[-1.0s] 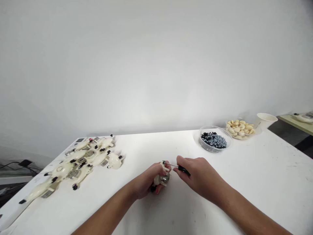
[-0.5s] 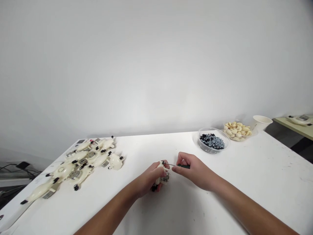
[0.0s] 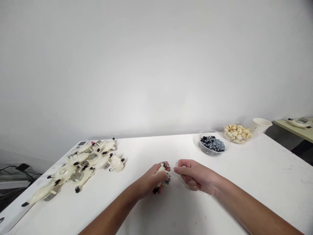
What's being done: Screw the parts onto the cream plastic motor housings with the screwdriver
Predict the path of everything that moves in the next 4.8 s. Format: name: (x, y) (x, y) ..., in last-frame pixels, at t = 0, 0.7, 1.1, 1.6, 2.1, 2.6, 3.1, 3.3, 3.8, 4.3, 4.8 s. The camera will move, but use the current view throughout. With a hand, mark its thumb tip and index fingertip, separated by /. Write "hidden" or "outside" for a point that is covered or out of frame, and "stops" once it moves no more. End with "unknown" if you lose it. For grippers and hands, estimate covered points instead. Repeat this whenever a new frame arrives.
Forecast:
cream plastic motor housing: (163, 176) (165, 170) (167, 175) (168, 176) (166, 172) (169, 176) (168, 174) (166, 172) (168, 158) (171, 155) (170, 155)
small screwdriver with dark green handle: (179, 168) (190, 158) (186, 166) (186, 169) (185, 166) (185, 165) (185, 167) (187, 162) (185, 165) (190, 163) (193, 163)
left hand: (168, 176)/(168, 175) (170, 178)/(168, 157) (173, 187)/(172, 156) (177, 187)/(175, 159) (175, 176)/(175, 163) (176, 183)/(181, 171) (175, 180)/(178, 169) (167, 163)/(172, 165) (159, 152)/(169, 150) (160, 158)/(162, 168) (159, 159)/(161, 169)
right hand: (174, 168)/(184, 171) (177, 161)/(187, 162) (172, 174)/(171, 169) (172, 174)/(173, 172) (173, 168)/(170, 167) (170, 169)/(170, 168) (172, 167)/(171, 167) (174, 161)/(176, 164) (175, 162)/(176, 172) (181, 155)/(181, 165) (184, 156)/(182, 162)

